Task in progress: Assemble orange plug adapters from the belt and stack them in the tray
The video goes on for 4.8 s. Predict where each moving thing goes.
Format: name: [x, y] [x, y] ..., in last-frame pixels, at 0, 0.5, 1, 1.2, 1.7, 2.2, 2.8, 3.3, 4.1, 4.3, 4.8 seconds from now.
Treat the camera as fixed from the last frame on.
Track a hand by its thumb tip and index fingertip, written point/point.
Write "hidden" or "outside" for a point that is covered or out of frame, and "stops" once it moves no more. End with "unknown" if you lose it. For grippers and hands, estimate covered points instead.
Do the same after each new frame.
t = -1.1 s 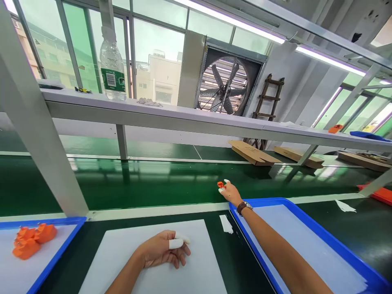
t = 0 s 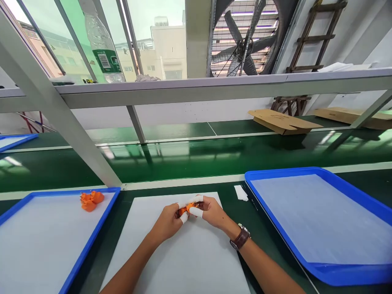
orange plug adapter: [187, 210] [180, 206] [180, 206] [181, 206] [181, 206] [179, 207] [181, 208] [177, 192] [183, 205] stops
left hand: [186, 214]/[188, 216] [187, 220]/[188, 205] [187, 222]/[186, 209] [186, 221]/[186, 208] [185, 220]/[185, 209] [185, 222]/[184, 213] [185, 223]/[187, 214] [175, 201]/[177, 198] [186, 219]/[187, 208] stops
right hand: [191, 211]/[188, 205] [190, 208]/[188, 207] [191, 209]/[188, 206] [195, 214]/[186, 206] [191, 216]/[184, 208] [190, 218]/[183, 211] [189, 219]/[185, 213] [196, 200]/[191, 208] [192, 215]/[185, 209] stops

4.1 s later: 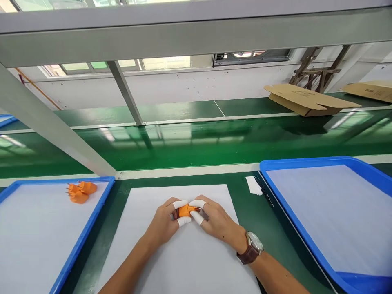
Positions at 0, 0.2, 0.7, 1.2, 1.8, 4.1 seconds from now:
orange plug adapter: [186, 211] [186, 210] [186, 210] [170, 191] [188, 209] [168, 194]
left hand: [189, 217]/[190, 203] [190, 215]/[190, 204] [188, 217]/[192, 201] [168, 191]/[173, 187] [190, 216]/[189, 201] [164, 194]/[168, 192]
right hand: [197, 213]/[188, 207] [197, 213]/[187, 205] [194, 214]/[188, 208] [199, 196]/[194, 204] [196, 211]/[189, 206] unknown

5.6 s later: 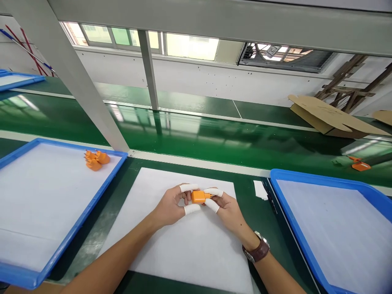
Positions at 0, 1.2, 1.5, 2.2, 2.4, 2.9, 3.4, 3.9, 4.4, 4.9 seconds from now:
orange plug adapter: [200, 197] [194, 202] [196, 203] [185, 180] [150, 158] [69, 164] [75, 164] [80, 163] stops
left hand: [198, 207]/[199, 188] [195, 204]/[200, 198] [195, 203]/[204, 200] [189, 189]/[188, 176] [154, 167]/[146, 153] [71, 157]/[70, 159] [112, 146]/[109, 140] [193, 180]/[201, 181] [200, 180]/[203, 179] [201, 179]/[202, 176]
right hand: [206, 201]/[204, 193] [204, 202]/[201, 198] [202, 202]/[200, 200] [208, 197]/[204, 192] [207, 200]/[202, 195] [206, 201]/[198, 199] [207, 206]/[199, 202] [206, 206]/[197, 202] [205, 207]/[199, 203] [205, 203]/[198, 199]

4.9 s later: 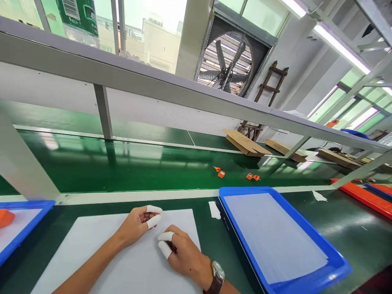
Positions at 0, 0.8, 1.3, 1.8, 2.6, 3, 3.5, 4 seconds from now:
orange plug adapter: [220, 173] [206, 171] [164, 211] [148, 266] [148, 248] [151, 250] stops
left hand: [161, 216]/[162, 212] [159, 221]/[163, 224] [163, 216]/[166, 204] [140, 254]/[153, 237] [149, 258]/[150, 235] [147, 259]/[152, 243] [145, 254]/[141, 268] [152, 258]/[156, 240]
right hand: [165, 245]/[157, 243] [205, 172]/[207, 169] [170, 210]/[172, 187] [151, 257]/[148, 236] [159, 248]/[157, 239] [160, 253]/[154, 245] [156, 253]/[154, 247] [157, 250]/[156, 242]

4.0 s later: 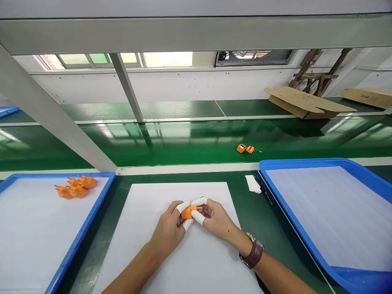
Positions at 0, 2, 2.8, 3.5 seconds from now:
orange plug adapter: [189, 212] [63, 203] stops
orange plug adapter: [246, 149] [206, 151] [178, 235] [190, 218]
left hand: [188, 218]/[191, 205] [91, 214]/[90, 201] [184, 212]/[186, 203] [186, 211]/[187, 203]
right hand: [192, 213]/[190, 207] [207, 153]/[209, 147] [194, 217]/[186, 206] [195, 214]/[191, 205]

